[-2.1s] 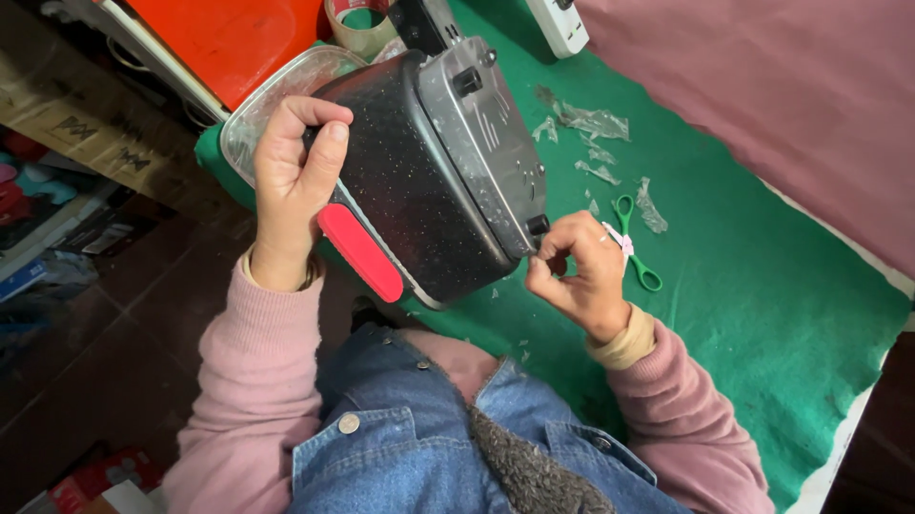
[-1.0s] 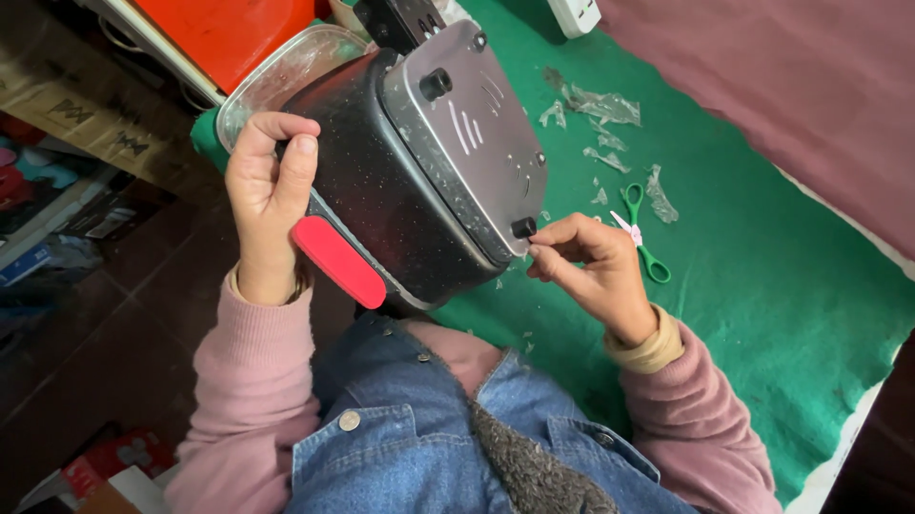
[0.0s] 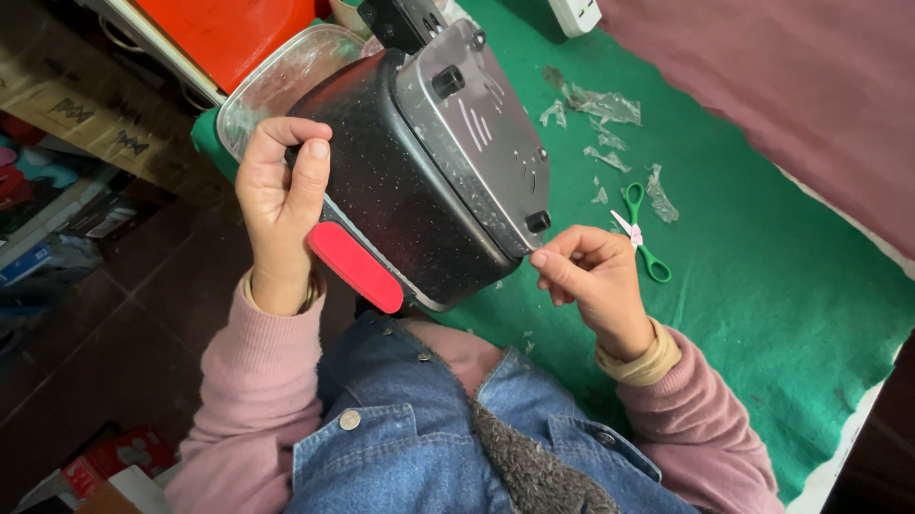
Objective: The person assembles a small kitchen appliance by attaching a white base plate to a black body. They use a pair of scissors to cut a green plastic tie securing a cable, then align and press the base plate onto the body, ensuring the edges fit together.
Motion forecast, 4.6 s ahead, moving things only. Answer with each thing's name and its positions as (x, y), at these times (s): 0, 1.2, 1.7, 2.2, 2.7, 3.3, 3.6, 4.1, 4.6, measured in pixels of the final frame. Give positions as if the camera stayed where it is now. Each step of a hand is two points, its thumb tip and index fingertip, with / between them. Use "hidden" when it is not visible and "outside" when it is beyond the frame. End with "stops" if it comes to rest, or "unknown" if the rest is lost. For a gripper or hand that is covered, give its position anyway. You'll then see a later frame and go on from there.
right hand: (539, 256)/(546, 267) (542, 252)/(551, 248) (540, 253)/(540, 250) (541, 260)/(543, 252) (541, 256)/(539, 249) (539, 251)/(538, 235) (536, 261)/(547, 243) (541, 263)/(538, 226) (542, 263)/(537, 234)

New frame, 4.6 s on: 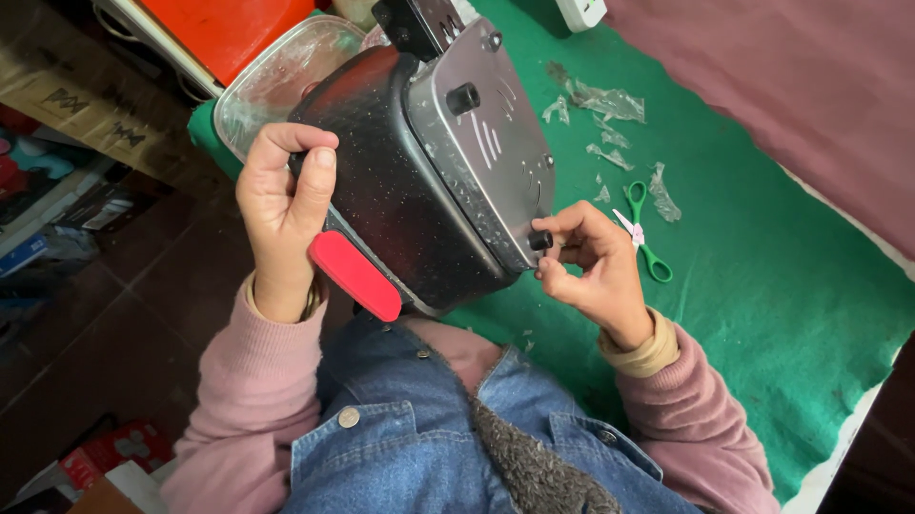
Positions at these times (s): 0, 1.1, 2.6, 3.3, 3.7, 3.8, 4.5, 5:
black electric cooking pot with red handles: (425, 171) (416, 171) (417, 172) (423, 170) (415, 170) (411, 172) (406, 176) (412, 187)
left hand: (330, 153)/(326, 144) (314, 146)/(312, 138) (317, 153)/(313, 145) (326, 156)/(325, 157) (315, 153)/(311, 146) (309, 154)/(305, 147) (296, 165)/(292, 157) (325, 197)/(304, 183)
right hand: (546, 262)/(542, 232) (540, 256)/(538, 229) (545, 256)/(546, 228) (552, 248)/(553, 226) (544, 242)/(544, 227) (539, 245)/(539, 227) (527, 258)/(524, 256) (589, 249)/(578, 242)

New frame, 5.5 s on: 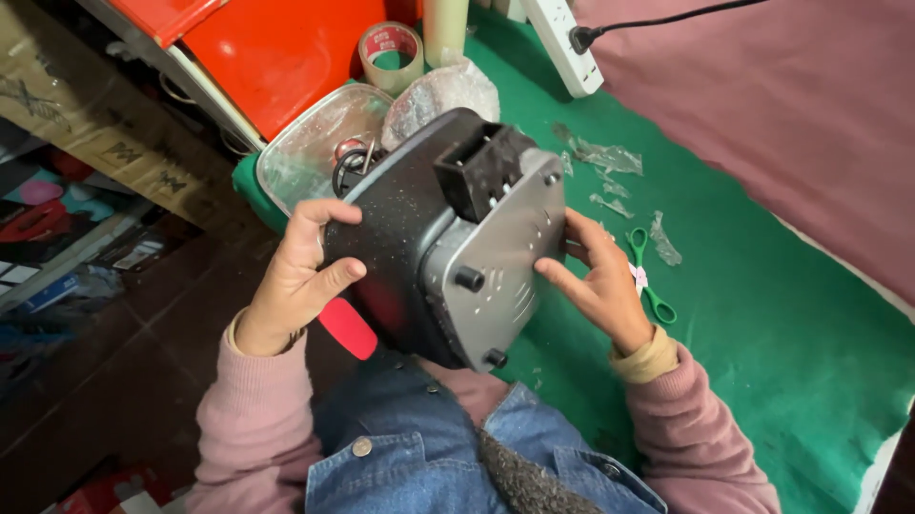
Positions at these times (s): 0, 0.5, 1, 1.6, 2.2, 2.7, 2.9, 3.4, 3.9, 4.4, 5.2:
black electric cooking pot with red handles: (440, 240) (446, 245) (451, 254) (454, 245) (438, 244) (505, 243) (509, 246) (492, 232) (490, 228) (485, 229) (478, 228)
left hand: (362, 267)/(351, 214) (353, 258)/(345, 186) (347, 266)/(346, 202) (476, 298)/(455, 230) (368, 275)/(355, 225) (359, 219)/(367, 178) (380, 178)/(368, 133) (406, 247)/(411, 216) (411, 219)/(416, 211) (394, 219)/(388, 226) (391, 206)/(387, 205)
right hand: (541, 268)/(560, 206) (550, 276)/(564, 228) (550, 297)/(565, 259) (541, 287)/(570, 248) (565, 264)/(591, 211) (624, 268)/(607, 225) (614, 287)/(606, 216) (556, 285)/(554, 220) (554, 279)/(553, 212) (551, 279)/(546, 209) (548, 279)/(544, 212)

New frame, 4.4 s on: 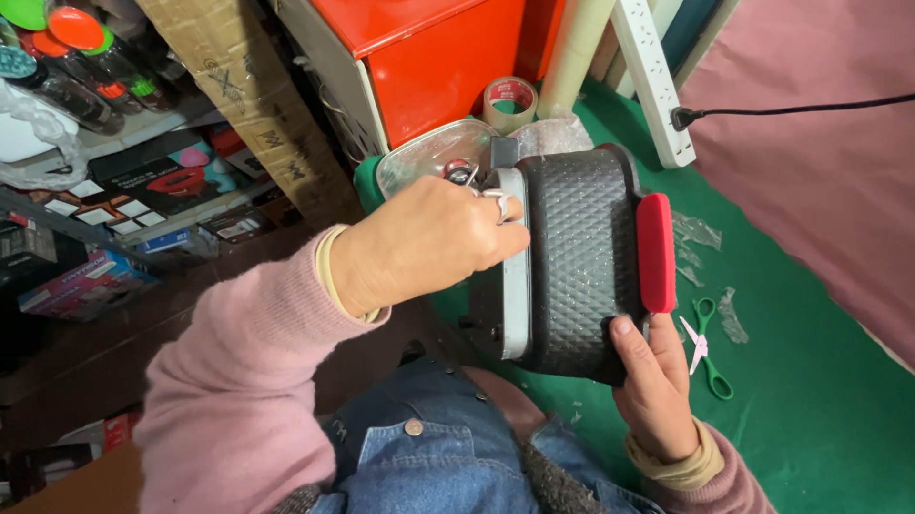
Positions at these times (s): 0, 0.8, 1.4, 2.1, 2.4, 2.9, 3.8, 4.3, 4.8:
black electric cooking pot with red handles: (562, 266) (554, 265) (552, 266) (554, 266) (552, 271) (558, 278) (563, 285) (569, 277) (567, 275)
left hand: (495, 234)/(488, 240) (493, 224)/(490, 222) (494, 256)/(493, 246) (508, 243)/(493, 229) (502, 225)/(499, 211) (511, 234)/(513, 222) (475, 231)/(477, 210) (514, 245)/(521, 220) (511, 219)/(527, 207)
right hand: (617, 321)/(622, 259) (612, 323)/(618, 263) (611, 323)/(616, 262) (613, 325)/(618, 264) (621, 327)/(633, 266) (537, 364)/(562, 286) (566, 334)/(585, 264) (576, 323)/(595, 255) (580, 321)/(590, 256)

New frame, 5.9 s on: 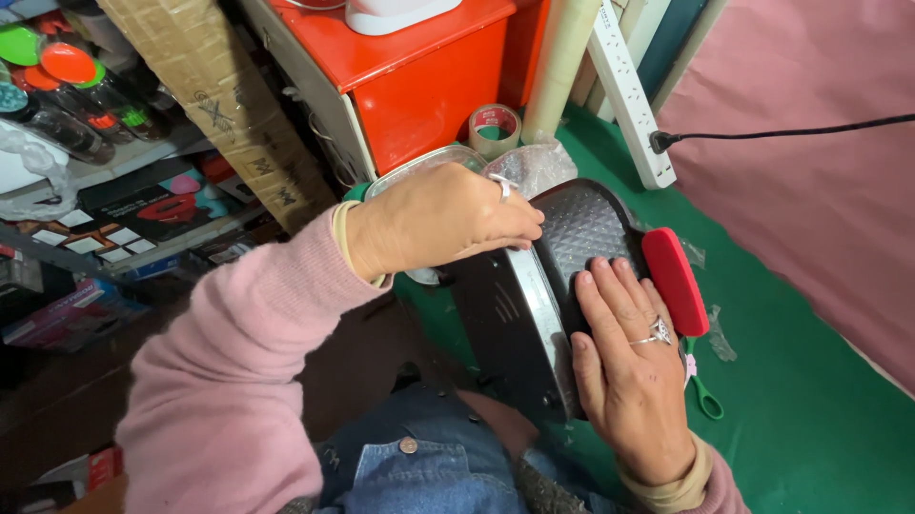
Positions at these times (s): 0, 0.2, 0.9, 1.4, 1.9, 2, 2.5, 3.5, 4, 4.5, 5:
left hand: (527, 247)/(531, 232) (529, 264)/(522, 232) (529, 248)/(514, 233) (528, 255)/(504, 234) (519, 253)/(498, 238) (519, 251)/(500, 239) (512, 246)/(495, 233) (465, 235)/(460, 210) (534, 312)/(555, 268) (543, 374)/(572, 346) (526, 338)/(552, 317)
right hand: (578, 335)/(584, 275) (576, 333)/(584, 272) (573, 334)/(581, 273) (573, 334)/(578, 273) (567, 337)/(573, 279) (568, 337)/(573, 280) (572, 340)/(578, 282) (580, 336)/(577, 284) (607, 319)/(607, 264) (605, 320)/(603, 266) (600, 324)/(598, 271)

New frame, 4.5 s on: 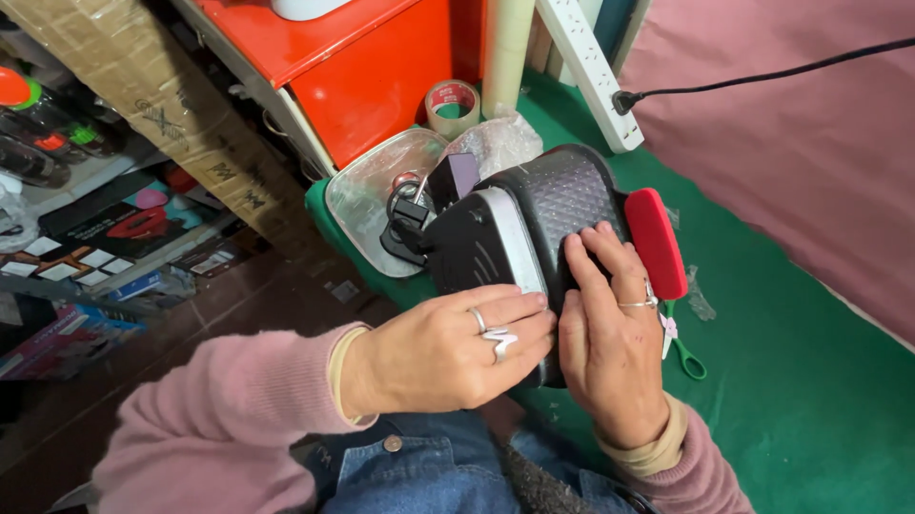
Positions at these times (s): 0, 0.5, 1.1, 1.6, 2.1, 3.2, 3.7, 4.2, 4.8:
left hand: (514, 357)/(542, 326) (496, 321)/(520, 298) (511, 305)/(505, 305) (520, 303)/(510, 301) (532, 299)/(531, 275) (498, 248)/(488, 245) (522, 398)/(531, 334) (499, 323)/(515, 303) (515, 374)/(532, 329)
right hand: (578, 296)/(571, 241) (574, 300)/(566, 247) (567, 304)/(560, 250) (561, 305)/(556, 257) (556, 312)/(557, 258) (563, 304)/(557, 251) (570, 301)/(562, 249) (568, 297)/(560, 246) (579, 282)/(563, 246)

